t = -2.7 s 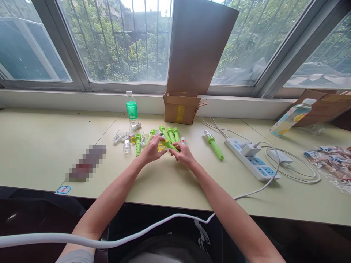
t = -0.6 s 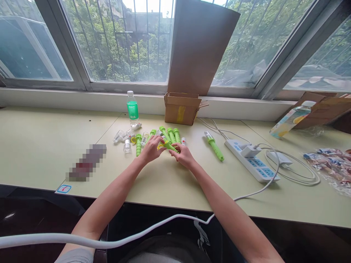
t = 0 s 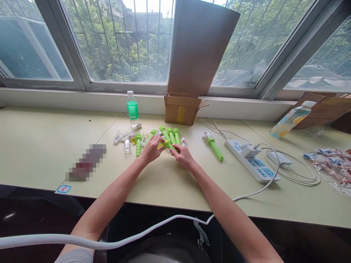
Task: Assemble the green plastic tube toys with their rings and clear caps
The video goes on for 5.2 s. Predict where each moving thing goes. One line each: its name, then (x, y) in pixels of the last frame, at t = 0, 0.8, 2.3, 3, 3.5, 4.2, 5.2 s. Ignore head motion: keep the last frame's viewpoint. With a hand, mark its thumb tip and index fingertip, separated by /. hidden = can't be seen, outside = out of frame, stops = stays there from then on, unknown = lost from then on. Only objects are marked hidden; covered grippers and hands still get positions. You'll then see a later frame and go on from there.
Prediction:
green plastic tube handle: (171, 148) (172, 148) (172, 148) (172, 148) (172, 144) (189, 140) (186, 141)
right hand: (170, 150)/(169, 150) (168, 152)/(171, 149) (169, 152)/(171, 149) (172, 147)/(172, 154) (174, 146)/(172, 147) (186, 141)/(190, 141) (183, 144)/(187, 143)

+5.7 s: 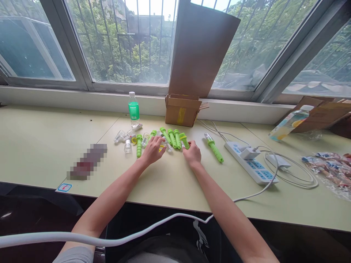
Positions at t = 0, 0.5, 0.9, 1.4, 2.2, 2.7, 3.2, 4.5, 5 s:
green plastic tube handle: (185, 142) (187, 143) (190, 141) (184, 141) (176, 143) (176, 143) (178, 143) (170, 147) (171, 147)
left hand: (165, 148)/(166, 143) (165, 148)/(166, 143) (165, 148)/(166, 143) (166, 147)/(167, 141) (168, 150)/(170, 147) (168, 149)/(170, 147) (162, 142)/(161, 138) (160, 136)/(156, 132) (162, 138)/(157, 135)
right hand: (184, 147)/(187, 145) (187, 149)/(190, 146) (187, 145)/(190, 144) (178, 144)/(182, 144) (172, 149)/(175, 148) (171, 149)/(175, 148) (179, 149)/(180, 148) (170, 152)/(170, 149) (170, 152)/(172, 148)

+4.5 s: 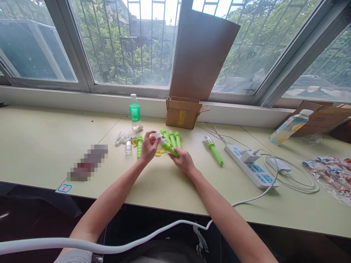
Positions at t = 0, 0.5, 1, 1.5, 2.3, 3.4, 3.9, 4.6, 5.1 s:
green plastic tube handle: (170, 149) (171, 149) (172, 149) (171, 149) (176, 145) (176, 145) (175, 146) (170, 151) (170, 152)
small white insert with red tip: (160, 138) (161, 139) (161, 139) (161, 140) (169, 134) (170, 133) (167, 136) (158, 143) (160, 146)
clear plastic cap: hidden hidden hidden hidden hidden hidden (145, 135) (148, 138) (153, 140)
left hand: (161, 138)/(157, 134) (163, 140)/(157, 137) (163, 140)/(158, 137) (165, 142)/(159, 136) (159, 143)/(159, 138) (157, 143)/(157, 143) (146, 132)/(148, 136) (151, 134)/(151, 136) (158, 138)/(156, 141)
right hand: (170, 154)/(170, 151) (170, 154)/(172, 150) (170, 154)/(172, 151) (171, 154)/(170, 154) (175, 149)/(176, 153) (175, 149)/(176, 152) (174, 150)/(175, 152) (170, 155)/(171, 153) (168, 157)/(170, 153)

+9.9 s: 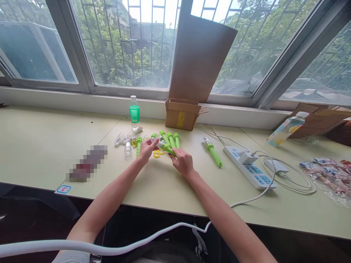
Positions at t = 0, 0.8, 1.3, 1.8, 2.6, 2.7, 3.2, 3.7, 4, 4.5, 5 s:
green plastic tube handle: (169, 150) (169, 150) (168, 151) (172, 158) (168, 151) (168, 151) (171, 159) (170, 150) (168, 150) (170, 158) (168, 150)
right hand: (170, 154)/(171, 153) (169, 154)/(170, 157) (167, 155)/(168, 156) (170, 152)/(166, 159) (168, 155)/(169, 150) (167, 155)/(168, 152) (168, 152)/(166, 160) (170, 153)/(171, 149) (167, 155)/(168, 154) (168, 152)/(165, 159) (168, 154)/(169, 151)

